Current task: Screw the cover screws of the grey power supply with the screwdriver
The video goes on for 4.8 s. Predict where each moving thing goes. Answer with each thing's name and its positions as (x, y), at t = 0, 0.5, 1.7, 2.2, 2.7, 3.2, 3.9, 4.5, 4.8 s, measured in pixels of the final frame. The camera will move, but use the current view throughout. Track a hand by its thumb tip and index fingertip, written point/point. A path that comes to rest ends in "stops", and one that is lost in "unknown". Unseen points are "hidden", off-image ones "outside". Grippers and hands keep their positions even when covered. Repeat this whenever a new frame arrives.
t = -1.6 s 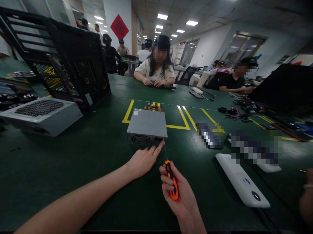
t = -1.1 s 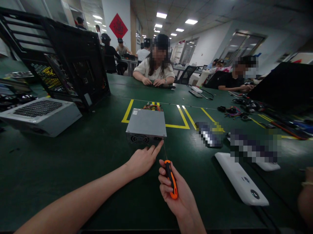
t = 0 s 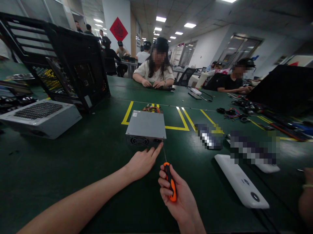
right hand: (169, 167)/(162, 166) (173, 165)/(165, 164) (170, 165)/(165, 165) (170, 166)/(164, 166) (171, 165)/(165, 166) (168, 167)/(161, 165) (169, 174)/(167, 163) (167, 175)/(168, 169) (171, 176)/(171, 167)

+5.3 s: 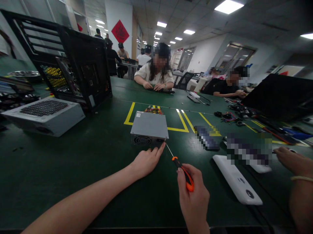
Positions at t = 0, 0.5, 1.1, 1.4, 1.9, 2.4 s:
orange and black screwdriver: (182, 171) (179, 172) (180, 172) (180, 172) (184, 178) (169, 172)
left hand: (157, 157)/(165, 143) (157, 157)/(165, 143) (157, 157)/(165, 143) (157, 157)/(165, 143) (157, 156)/(165, 142) (152, 156)/(157, 146)
right hand: (181, 171)/(182, 166) (175, 174)/(176, 166) (177, 173)/(182, 162) (176, 173)/(182, 163) (177, 179)/(181, 168) (166, 174)/(166, 165)

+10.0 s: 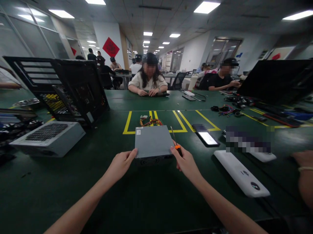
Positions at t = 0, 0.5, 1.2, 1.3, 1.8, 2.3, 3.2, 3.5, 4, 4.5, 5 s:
orange and black screwdriver: (178, 150) (170, 134) (185, 160) (185, 160) (197, 169) (197, 167) (193, 169) (180, 156) (171, 151) (170, 150) (166, 200)
grey power supply with coloured cables: (154, 144) (152, 133) (152, 134) (152, 134) (152, 134) (152, 134) (152, 134) (152, 134) (150, 134) stops
left hand: (138, 150)/(137, 162) (134, 135)/(133, 142) (163, 160)/(164, 159) (163, 160)/(165, 157) (141, 158)/(145, 156) (158, 166)/(162, 163) (160, 163)/(162, 162) (137, 151)/(139, 148) (130, 147)/(133, 145) (128, 148)/(130, 146) (138, 162)/(139, 156)
right hand: (172, 147)/(170, 145) (168, 133)/(167, 132) (178, 159)/(175, 157) (178, 160)/(175, 158) (197, 163)/(193, 162) (195, 162)/(193, 160) (194, 164)/(190, 162) (180, 151)/(176, 147) (170, 149)/(167, 144) (171, 152)/(168, 147) (168, 207)/(161, 194)

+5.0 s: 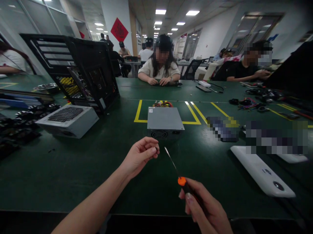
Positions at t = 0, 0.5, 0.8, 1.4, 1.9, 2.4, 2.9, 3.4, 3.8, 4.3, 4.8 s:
orange and black screwdriver: (185, 189) (183, 191) (188, 197) (178, 200) (178, 200) (176, 200) (177, 201) (181, 192) (181, 168) (178, 163) (178, 163)
small screw: (157, 151) (158, 153) (159, 162) (160, 161) (161, 156) (162, 157) (163, 156) (168, 146) (174, 135) (172, 133) (172, 133)
left hand: (156, 149)/(156, 143) (157, 153)/(158, 142) (159, 162)/(162, 151) (161, 162)/(158, 160) (162, 158)/(162, 155) (162, 155)/(163, 157) (162, 155)/(165, 155) (156, 143)/(159, 149) (152, 139)/(157, 149) (152, 139)/(157, 148) (154, 142)/(156, 143)
right hand: (187, 195)/(179, 181) (182, 194)/(174, 183) (184, 201)/(180, 185) (177, 195)/(169, 188) (175, 192)/(170, 192) (174, 191)/(168, 193) (174, 190)/(168, 191) (180, 179)/(173, 179) (181, 160)/(176, 158) (178, 155)/(174, 154) (178, 156)/(172, 155)

